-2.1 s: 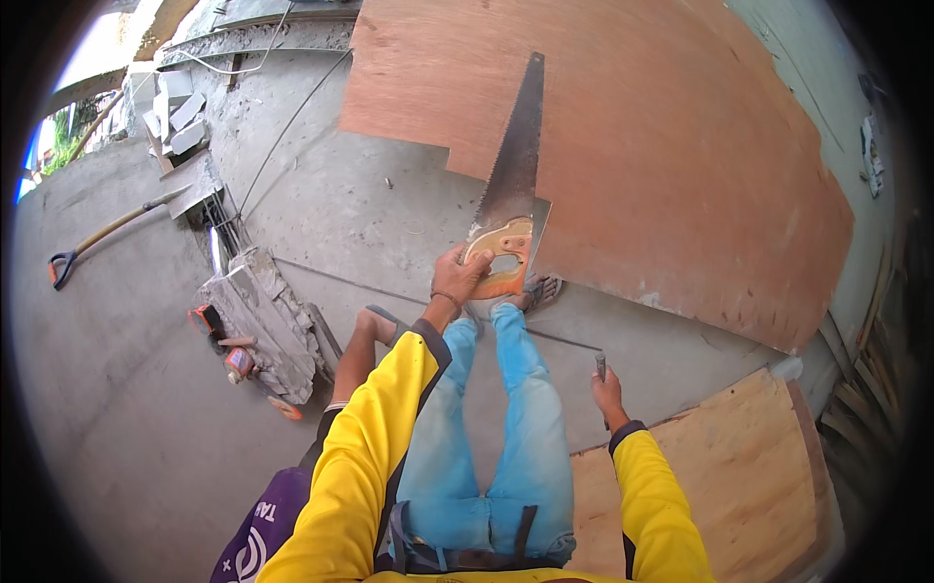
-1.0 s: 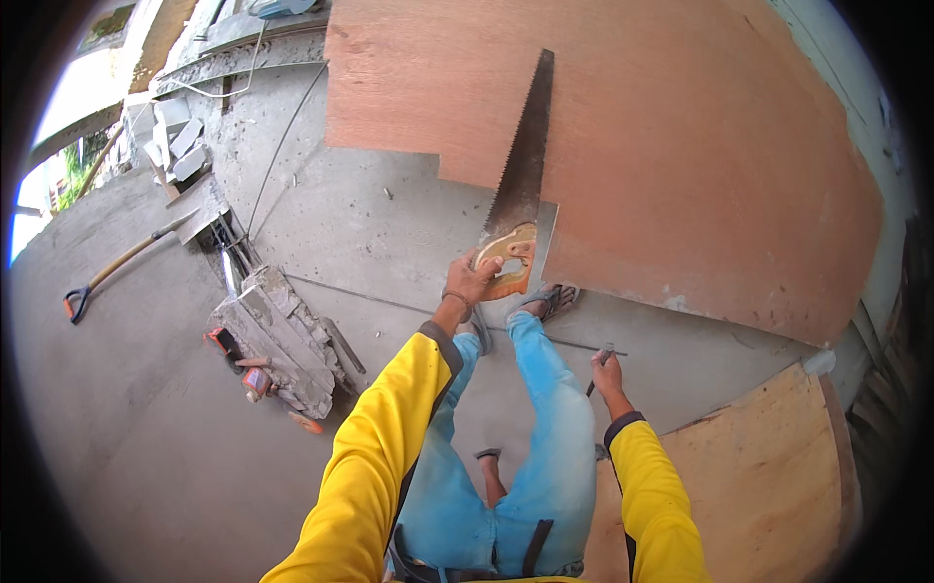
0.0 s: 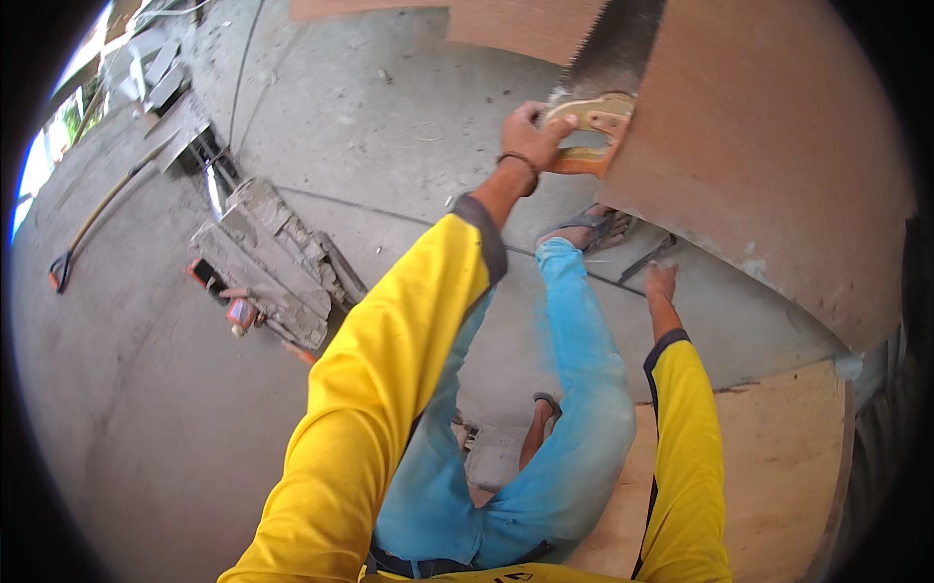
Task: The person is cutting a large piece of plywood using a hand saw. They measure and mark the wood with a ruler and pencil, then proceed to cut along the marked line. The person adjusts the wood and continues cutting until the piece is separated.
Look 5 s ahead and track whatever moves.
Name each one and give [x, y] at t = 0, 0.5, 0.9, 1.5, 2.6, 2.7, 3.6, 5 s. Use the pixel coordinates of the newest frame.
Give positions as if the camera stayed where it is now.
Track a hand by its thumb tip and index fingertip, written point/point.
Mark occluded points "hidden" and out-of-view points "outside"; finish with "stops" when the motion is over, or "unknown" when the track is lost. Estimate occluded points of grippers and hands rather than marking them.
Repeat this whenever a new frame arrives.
hand saw with orange handle: [610, 73] [624, 80] [624, 80] [624, 80] [624, 80] [624, 80] [624, 80] [596, 58]
dark pencil: hidden hidden hidden hidden hidden hidden [500, 361] [743, 381]
left hand: [575, 117]/[556, 115] [556, 181]/[530, 155] [308, 323]/[309, 321] [293, 299]/[298, 304] [277, 311]/[279, 311] [279, 314]/[279, 312] [460, 379]/[467, 365] [543, 90]/[533, 94]
right hand: [648, 259]/[666, 260] [670, 289]/[674, 279] [516, 295]/[525, 287] [430, 349]/[440, 344] [438, 347]/[450, 341] [448, 350]/[459, 343] [465, 362]/[455, 344] [768, 359]/[757, 342]

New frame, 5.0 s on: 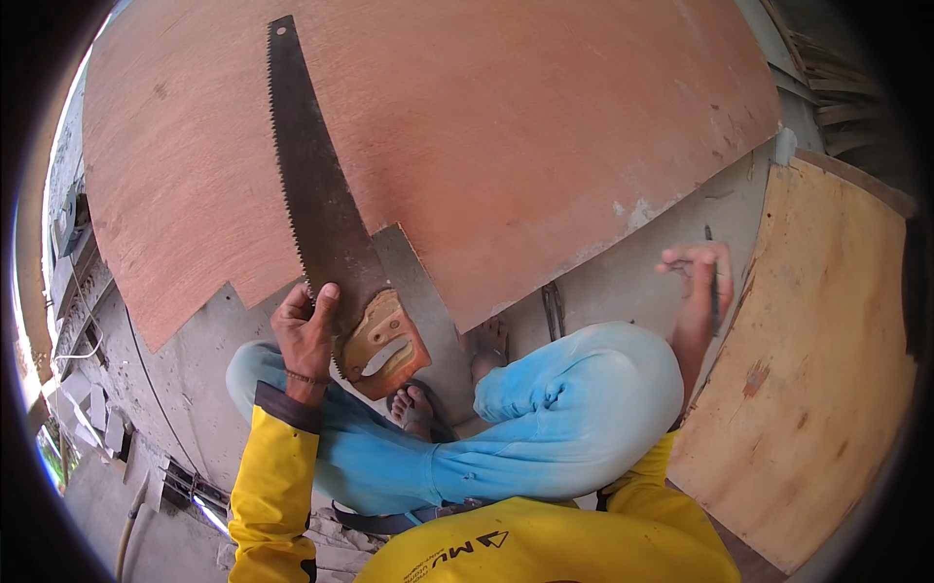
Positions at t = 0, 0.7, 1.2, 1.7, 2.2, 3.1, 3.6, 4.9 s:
hand saw with orange handle: [330, 226] [613, 235] [660, 228] [756, 166] [630, 176] [455, 209] [382, 240] [397, 245]
large reddish notched plywood sheet: [423, 131] [423, 131] [358, 89] [321, 70] [316, 71] [289, 94] [447, 16] [647, 26]
dark pencil: [714, 291] [615, 349] [656, 330] [765, 297] [697, 344] [545, 313] [489, 330] [471, 340]
left hand: [331, 284]/[332, 294] [531, 279]/[532, 253] [321, 234]/[349, 223] [312, 215]/[335, 206] [303, 225]/[347, 214] [284, 245]/[294, 239] [291, 240]/[287, 241] [236, 217]/[249, 214]
right hand: [708, 248]/[686, 252] [610, 313]/[600, 302] [665, 294]/[646, 291] [780, 252]/[757, 226] [690, 289]/[661, 289] [522, 274]/[513, 292] [452, 302]/[473, 309] [422, 330]/[468, 333]

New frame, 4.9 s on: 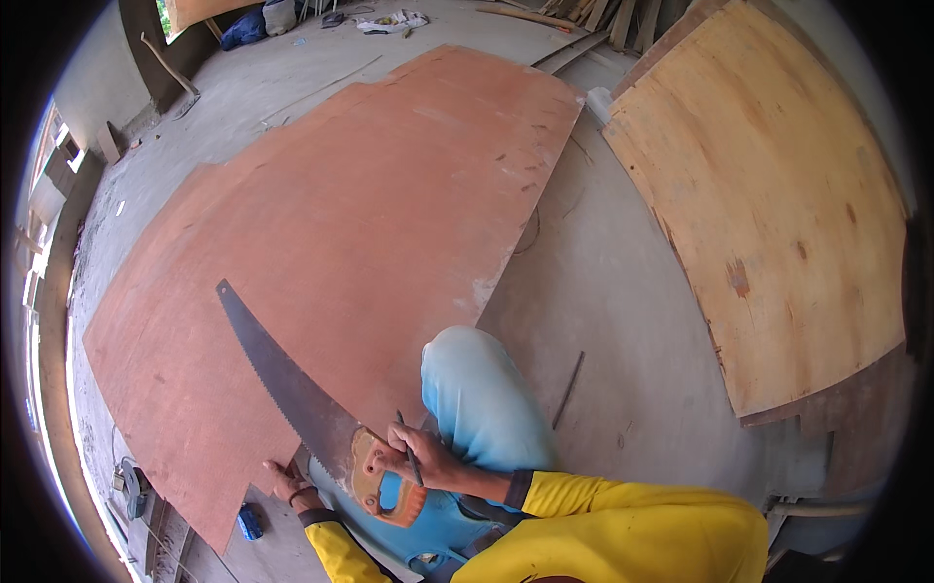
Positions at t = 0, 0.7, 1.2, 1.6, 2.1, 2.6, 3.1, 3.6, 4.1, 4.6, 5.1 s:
hand saw with orange handle: [321, 420] [344, 337] [246, 431] [197, 524] [193, 495] [597, 317] [587, 390] [577, 375] [561, 376] [563, 376] [534, 380]
large reddish notched plywood sheet: [328, 248] [343, 250] [255, 301] [253, 300] [270, 283] [287, 275] stops
metal pincers: [486, 401] [486, 401] [486, 401] [486, 401] [486, 401] [486, 401] [506, 389] [496, 374] [423, 410] [369, 442] [307, 424]
dark pencil: [410, 452] [492, 421] [559, 338] [538, 327] [552, 315] [630, 395] [609, 453] [609, 435] hidden hidden hidden
left hand: [258, 459]/[267, 456] [254, 440]/[279, 433] [337, 387]/[345, 391] [341, 391]/[350, 392] [337, 389]/[348, 391] [341, 440]/[353, 445] [492, 394]/[499, 383] [476, 374]/[477, 370] [413, 435]/[416, 419] [391, 439]/[390, 439] [326, 406]/[334, 409]
right hand: [376, 460]/[407, 449] [436, 421]/[479, 405] [517, 299]/[511, 303] [489, 287]/[481, 288] [496, 277]/[489, 279] [626, 365]/[631, 383] [602, 431]/[614, 445] [594, 421]/[608, 435] [565, 419]/[578, 426] [584, 389]/[591, 398] [541, 295]/[537, 305]

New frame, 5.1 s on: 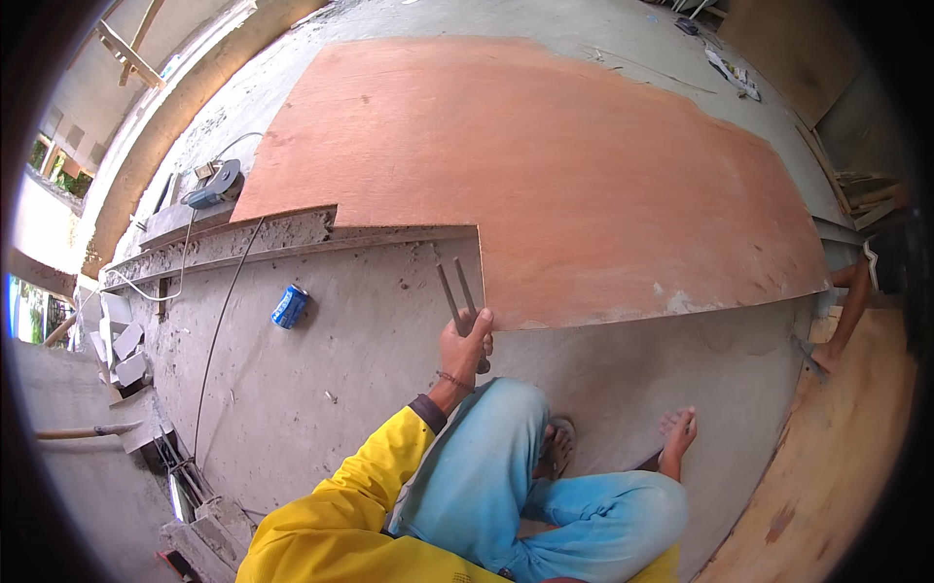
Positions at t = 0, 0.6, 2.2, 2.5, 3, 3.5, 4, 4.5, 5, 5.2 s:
large reddish notched plywood sheet: [533, 175] [540, 174] [596, 207] [607, 211] [602, 217] [589, 209] [604, 231] [579, 237] stops
metal pincers: [466, 313] [484, 284] [401, 251] [374, 219] [457, 269] [462, 204] [491, 263] [418, 218] [442, 300] [476, 356]
dark pencil: hidden hidden [722, 409] [737, 435] [721, 444] [701, 455] [675, 467] [609, 484] [731, 384] [730, 378]
left hand: [485, 310]/[484, 318] [510, 312]/[492, 315] [399, 247]/[393, 254] [382, 212]/[377, 225] [450, 281]/[445, 284] [465, 212]/[455, 222] [468, 255]/[464, 261] [407, 214]/[402, 227] [431, 294]/[431, 300] [463, 354]/[456, 355]
right hand: [693, 407]/[679, 408] [747, 290]/[738, 298] [705, 386]/[709, 388] [739, 423]/[748, 423] [722, 481]/[719, 487] [700, 483]/[699, 489] [664, 461]/[666, 474] [608, 465]/[622, 472] [728, 365]/[717, 371] [729, 361]/[722, 365]

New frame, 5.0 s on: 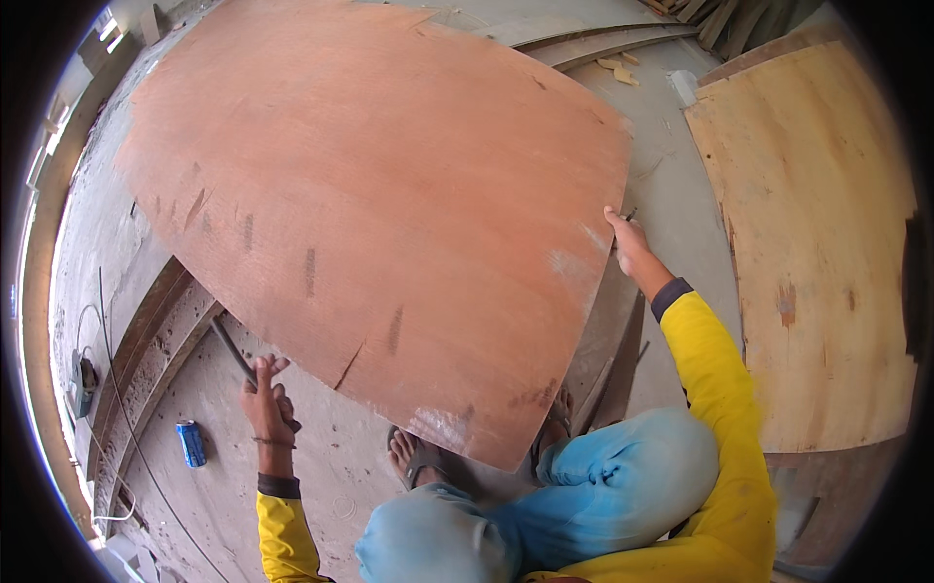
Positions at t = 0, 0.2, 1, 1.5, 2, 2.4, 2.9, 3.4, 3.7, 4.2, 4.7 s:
large reddish notched plywood sheet: [387, 189] [388, 195] [345, 273] [336, 264] [348, 250] [352, 279] [360, 305] [376, 261] [407, 241] [205, 103] [244, 169]
metal pincers: [242, 361] [303, 393] [201, 507] [216, 435] [323, 336] [327, 365] [319, 380] [436, 429] [500, 440] hidden [235, 542]
dark pencil: [629, 217] [625, 214] [566, 407] [663, 299] [561, 204] [558, 229] [633, 251] [670, 298] [670, 316] [486, 303] [489, 314]
left hand: [259, 355]/[269, 358] [324, 390]/[324, 393] [220, 503]/[220, 503] [229, 436]/[214, 426] [334, 351]/[315, 317] [328, 371]/[312, 342] [323, 393]/[308, 359] [438, 423]/[416, 398] [499, 459]/[463, 436] [217, 484]/[140, 467] [358, 478]/[328, 513]
right hand: [611, 202]/[606, 215] [610, 199]/[606, 206] [508, 413]/[511, 423] [622, 288]/[614, 288] [529, 211]/[547, 181] [520, 237]/[543, 211] [607, 246]/[597, 238] [638, 285]/[615, 270] [660, 284]/[620, 248] [597, 255]/[547, 209] [538, 281]/[497, 255]

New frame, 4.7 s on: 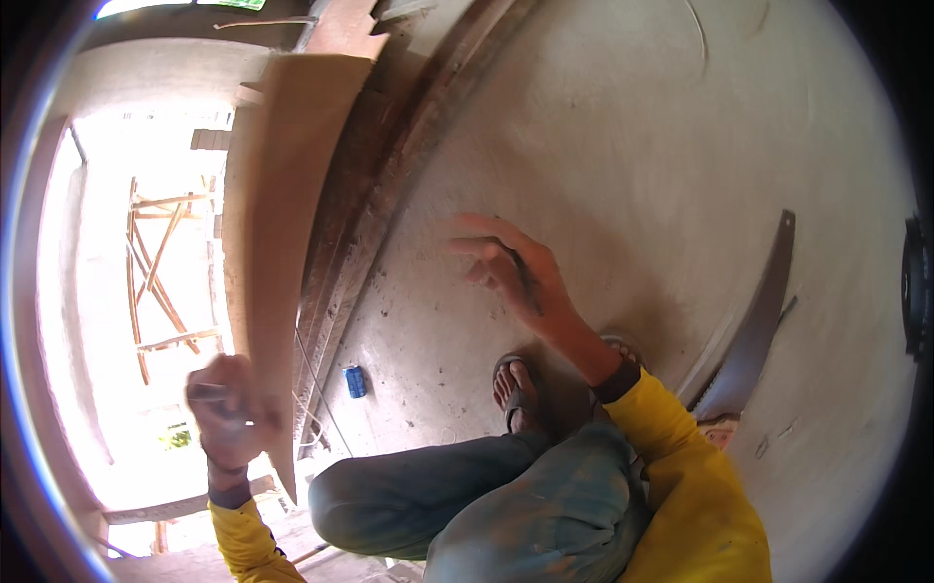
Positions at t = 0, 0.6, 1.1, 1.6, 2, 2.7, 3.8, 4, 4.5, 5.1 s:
hand saw with orange handle: [747, 350] [747, 350] [747, 350] [747, 350] [747, 350] [747, 350] [747, 350] hidden hidden outside
large reddish notched plywood sheet: [285, 219] [380, 228] [396, 233] [410, 241] [415, 219] [415, 219] [359, 230] [358, 239] [408, 223] [344, 209]
metal pincers: [219, 399] [524, 407] [567, 390] [580, 396] [503, 307] [750, 234] [636, 85] stops
dark pencil: [521, 273] [672, 221] [691, 340] hidden hidden [767, 296] [719, 173] [719, 173] [719, 173] hidden
left hand: [274, 393]/[248, 400] [488, 401]/[491, 383] [546, 374]/[554, 357] [572, 379]/[569, 358] [502, 325]/[480, 306] [761, 263]/[743, 239] [619, 188]/[580, 205] [630, 243]/[591, 245] [720, 334]/[674, 333] [654, 270]/[634, 265]
right hand: [493, 246]/[471, 219] [645, 161]/[616, 151] [727, 294]/[722, 294] [718, 440]/[735, 441] [701, 460]/[724, 463] [784, 292]/[783, 261] [837, 494]/[854, 463] unknown

